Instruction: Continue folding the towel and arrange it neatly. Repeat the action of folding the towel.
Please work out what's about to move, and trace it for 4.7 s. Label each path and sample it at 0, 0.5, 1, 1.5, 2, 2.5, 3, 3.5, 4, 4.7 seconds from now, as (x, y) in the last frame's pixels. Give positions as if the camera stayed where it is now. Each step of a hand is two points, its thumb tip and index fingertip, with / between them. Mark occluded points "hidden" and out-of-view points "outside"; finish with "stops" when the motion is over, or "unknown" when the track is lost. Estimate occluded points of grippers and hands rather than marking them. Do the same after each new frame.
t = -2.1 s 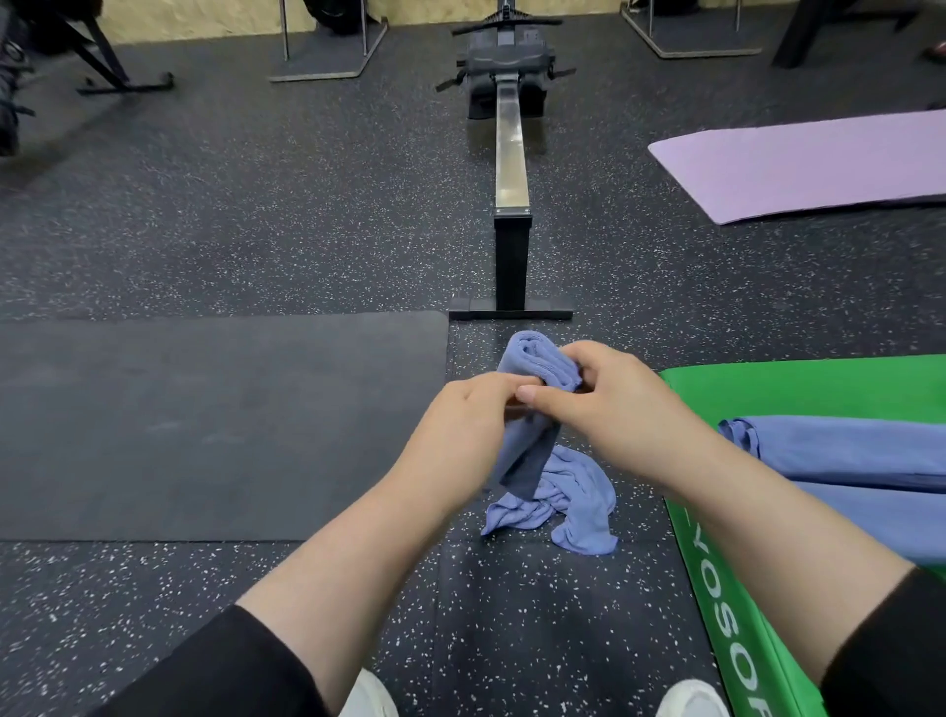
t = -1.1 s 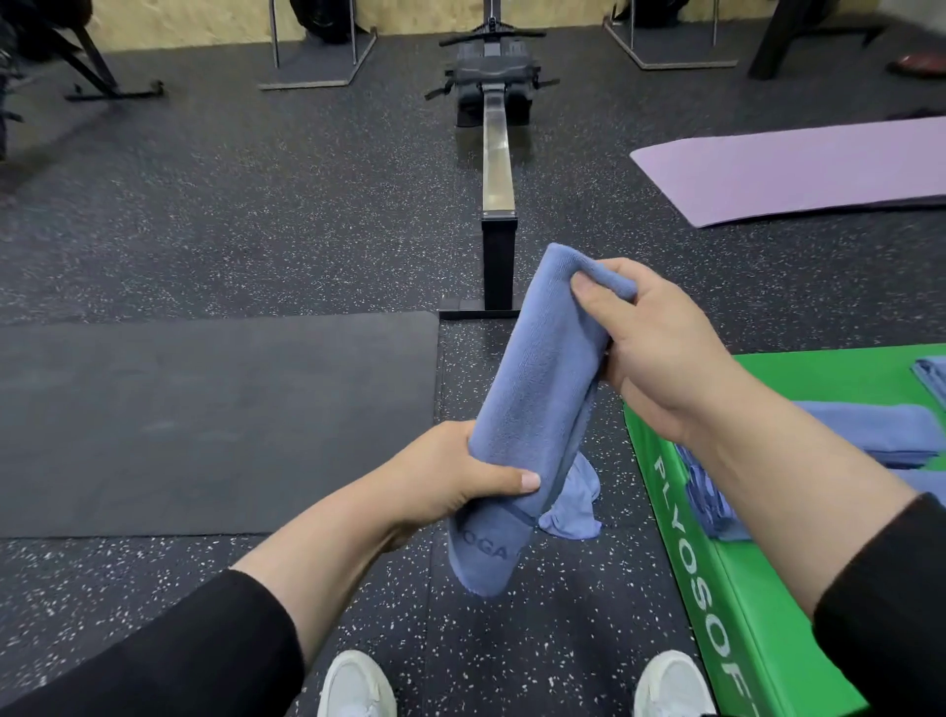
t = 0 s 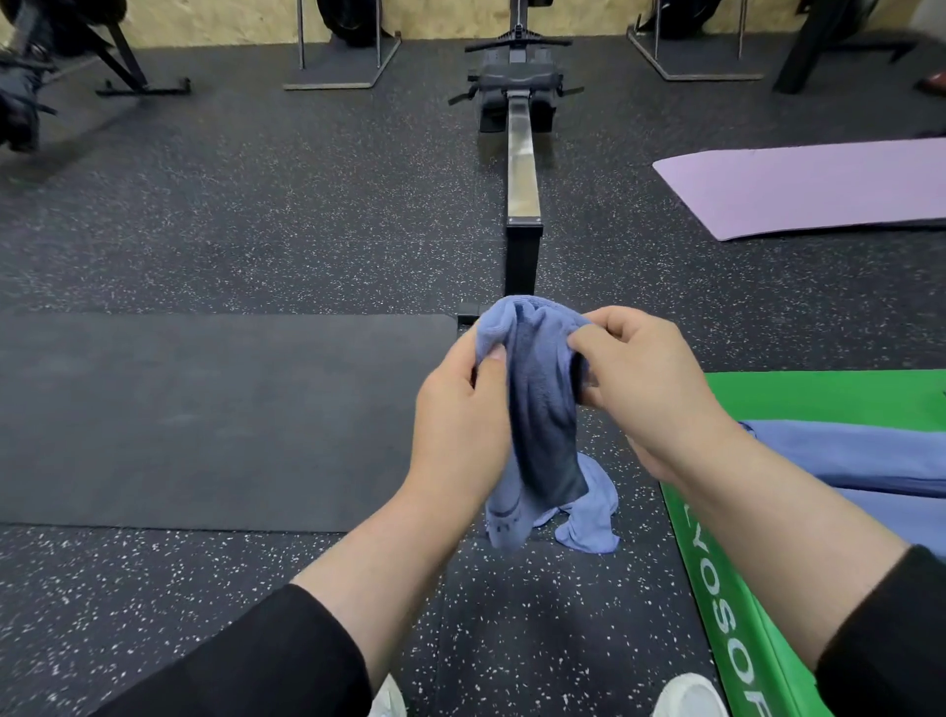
blue microfiber towel: (538, 407) (523, 366) (534, 416) (581, 424) (507, 373) (655, 380) (819, 435) (913, 525) (934, 528) (901, 525)
left hand: (494, 350)/(523, 342) (555, 381)/(556, 334) (517, 322)/(525, 324) (469, 322)/(500, 363) (506, 352)/(502, 354) (567, 237)/(615, 219) (642, 381)/(653, 368) (762, 509)/(771, 485) (809, 516)/(801, 500) (791, 508)/(769, 500)
right hand: (573, 339)/(551, 340) (556, 357)/(518, 367) (527, 384)/(531, 379) (571, 358)/(565, 324) (532, 402)/(542, 336) (663, 442)/(613, 395) outside/(937, 428) outside outside outside

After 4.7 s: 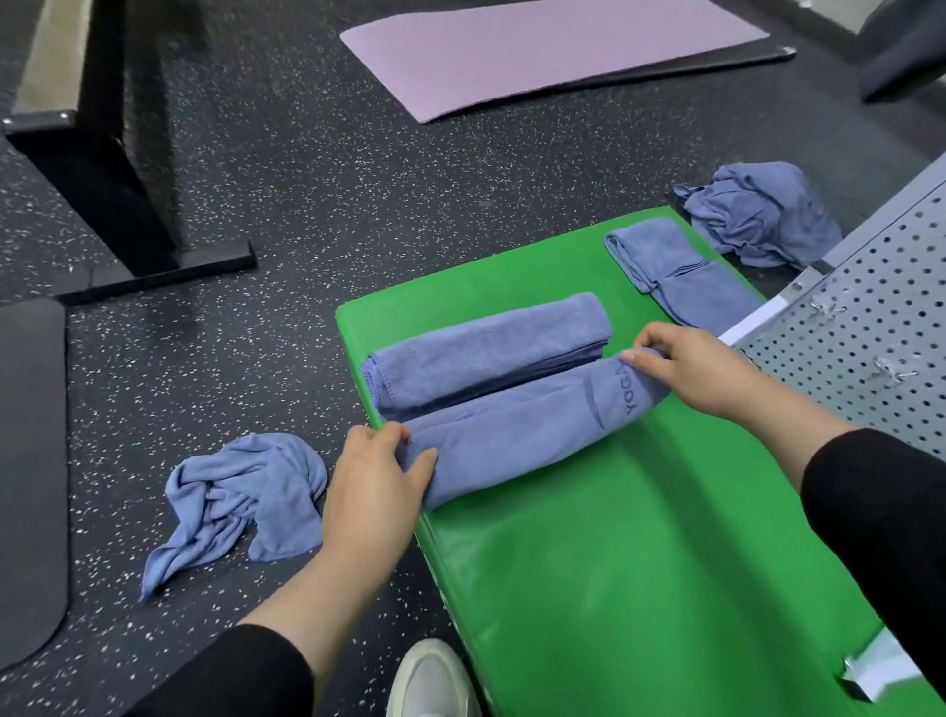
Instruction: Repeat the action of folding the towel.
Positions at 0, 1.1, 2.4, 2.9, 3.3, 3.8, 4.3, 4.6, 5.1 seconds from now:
blue microfiber towel: (244, 500) (244, 500) (244, 500) (244, 500) (244, 500) (244, 500) (244, 500) (234, 494) (183, 496)
left hand: (428, 446)/(409, 443) (423, 483)/(446, 430) (447, 506)/(441, 438) (414, 496)/(424, 446) (406, 481)/(419, 430) (435, 478)/(423, 432) (132, 500)/(128, 496) (85, 559)/(80, 562) (47, 532)/(59, 518)
right hand: (623, 355)/(642, 367) (539, 465)/(542, 395) (563, 421)/(577, 349) (613, 427)/(595, 382) (601, 427)/(585, 385) (576, 418)/(579, 373) (179, 468)/(202, 451) (242, 554)/(246, 513) (176, 450)/(163, 436)

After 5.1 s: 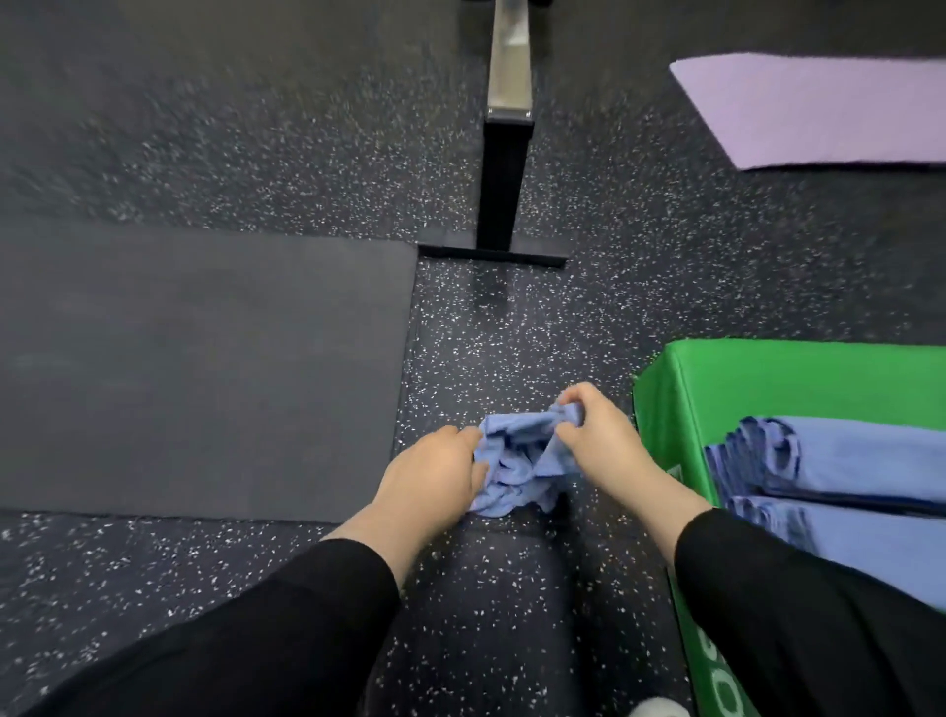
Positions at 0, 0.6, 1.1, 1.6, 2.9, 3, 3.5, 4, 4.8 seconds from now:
blue microfiber towel: (522, 458) (593, 531) (462, 570) (460, 532) (516, 516) (546, 492) (521, 530) (533, 572) (551, 524)
left hand: (478, 456)/(472, 444) (501, 454)/(533, 515) (439, 389)/(422, 414) (511, 327)/(481, 374) (527, 420)/(511, 425) (467, 436)/(456, 464) (489, 433)/(464, 451) (526, 463)/(481, 481) (401, 348)/(341, 427)
right hand: (566, 427)/(560, 411) (688, 346)/(686, 354) (659, 388)/(606, 375) (525, 442)/(537, 283) (592, 353)/(582, 383) (671, 292)/(668, 342) (650, 345)/(644, 373) (586, 409)/(578, 422) (626, 371)/(614, 339)

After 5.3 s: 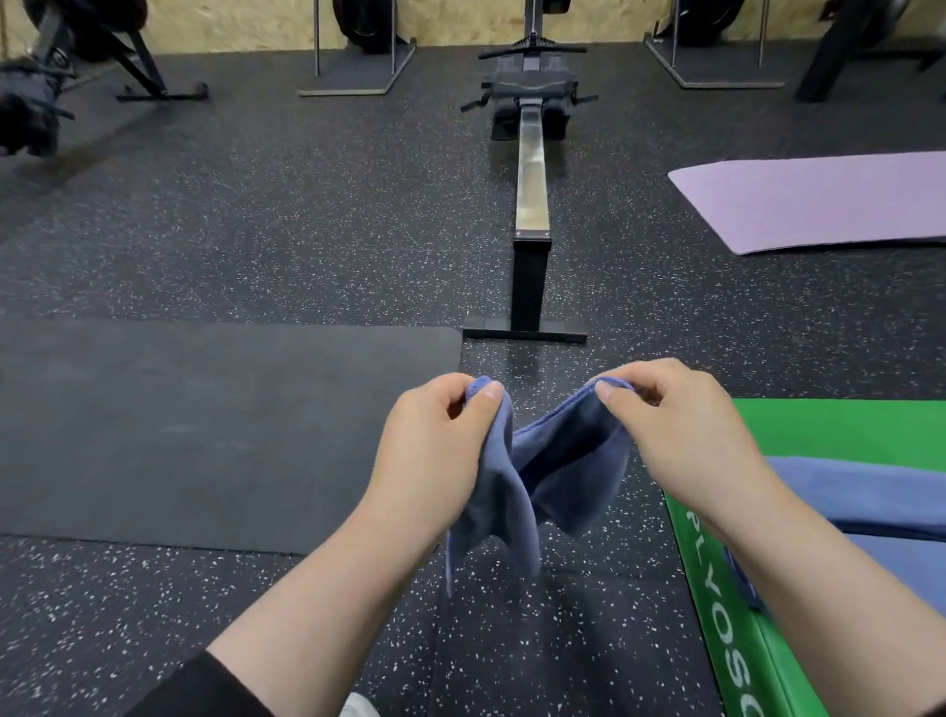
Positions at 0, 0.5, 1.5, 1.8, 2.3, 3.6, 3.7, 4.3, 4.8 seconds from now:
blue microfiber towel: (532, 470) (534, 498) (576, 512) (567, 523) (566, 541) (536, 550) (537, 540) (543, 524) (521, 498)
left hand: (491, 385)/(482, 426) (520, 397)/(530, 418) (557, 435)/(557, 450) (520, 496)/(525, 501) (456, 526)/(431, 539) (327, 503)/(362, 509) (322, 506)/(349, 525) (364, 428)/(363, 450) (334, 374)/(346, 405)
right hand: (604, 383)/(589, 396) (566, 427)/(536, 442) (578, 424)/(565, 422) (637, 407)/(628, 418) (715, 419)/(694, 423) (698, 461)/(685, 470) (700, 460)/(688, 467) (736, 437)/(721, 451) (721, 439)/(746, 463)

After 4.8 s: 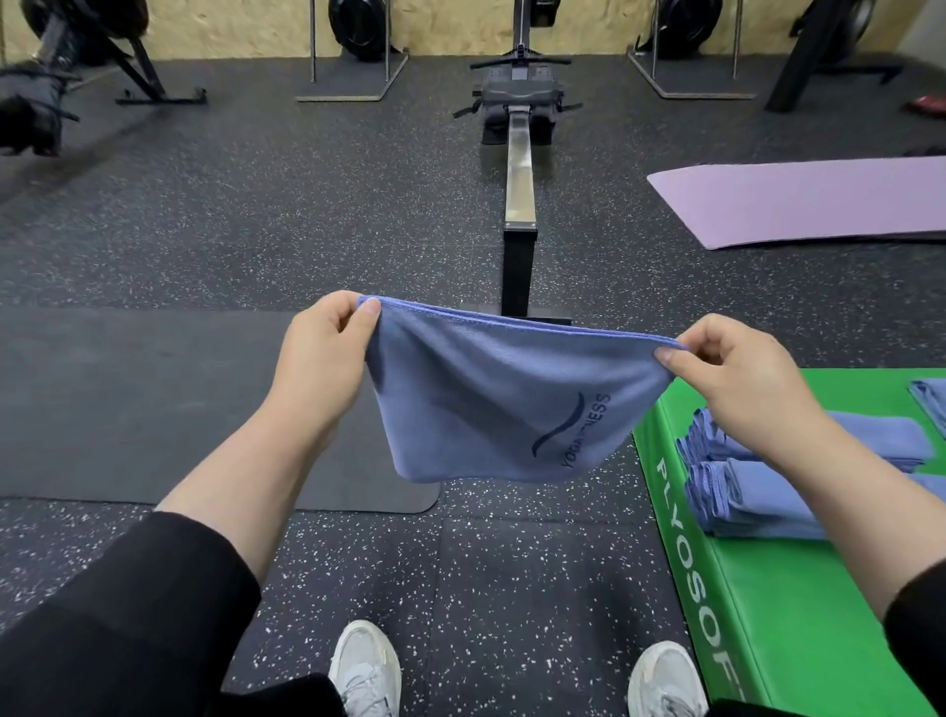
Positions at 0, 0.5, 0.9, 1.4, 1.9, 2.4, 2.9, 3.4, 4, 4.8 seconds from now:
blue microfiber towel: (510, 395) (489, 454) (548, 459) (560, 427) (557, 409) (538, 412) (525, 384) (544, 374) (534, 396) (513, 406)
left hand: (371, 300)/(378, 327) (537, 373)/(524, 380) (522, 430)/(518, 425) (512, 408)/(532, 389) (420, 380)/(416, 401) (430, 347)/(449, 357) (519, 352)/(512, 360) (533, 366)/(547, 384) (512, 374)/(514, 360) (535, 353)/(521, 358)
right hand: (658, 352)/(675, 366) (529, 415)/(530, 361) (534, 363)/(527, 373) (572, 334)/(569, 338) (669, 329)/(663, 347) (648, 339)/(635, 363) (535, 346)/(532, 375) (570, 360)/(554, 367) (582, 344)/(558, 347) (529, 380)/(547, 370)

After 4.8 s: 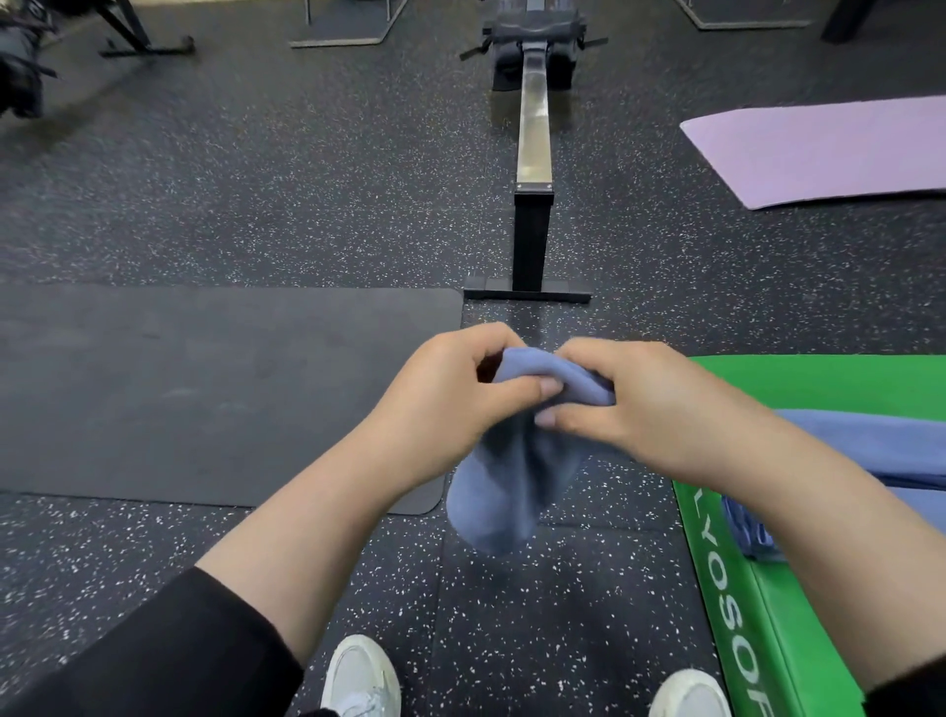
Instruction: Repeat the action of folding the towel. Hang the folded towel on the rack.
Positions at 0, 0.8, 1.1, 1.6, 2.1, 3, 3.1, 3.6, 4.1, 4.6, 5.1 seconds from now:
blue microfiber towel: (517, 451) (580, 429) (523, 436) (521, 433) (490, 445) (542, 429) (553, 430) (622, 468) (723, 545) outside hidden
left hand: (549, 379)/(529, 387) (546, 440)/(531, 330) (482, 360)/(462, 379) (499, 389)/(461, 422) (471, 388)/(469, 415) (547, 450)/(552, 393) (548, 460)/(561, 405) (556, 589)/(555, 548) (561, 673)/(554, 637) outside unknown
right hand: (540, 415)/(564, 400) (592, 370)/(624, 394) (593, 392)/(635, 400) (541, 374)/(551, 387) (509, 410)/(533, 435) (533, 353)/(539, 350) (540, 342)/(555, 344) (724, 315)/(728, 328) (937, 408)/(934, 420) outside unknown

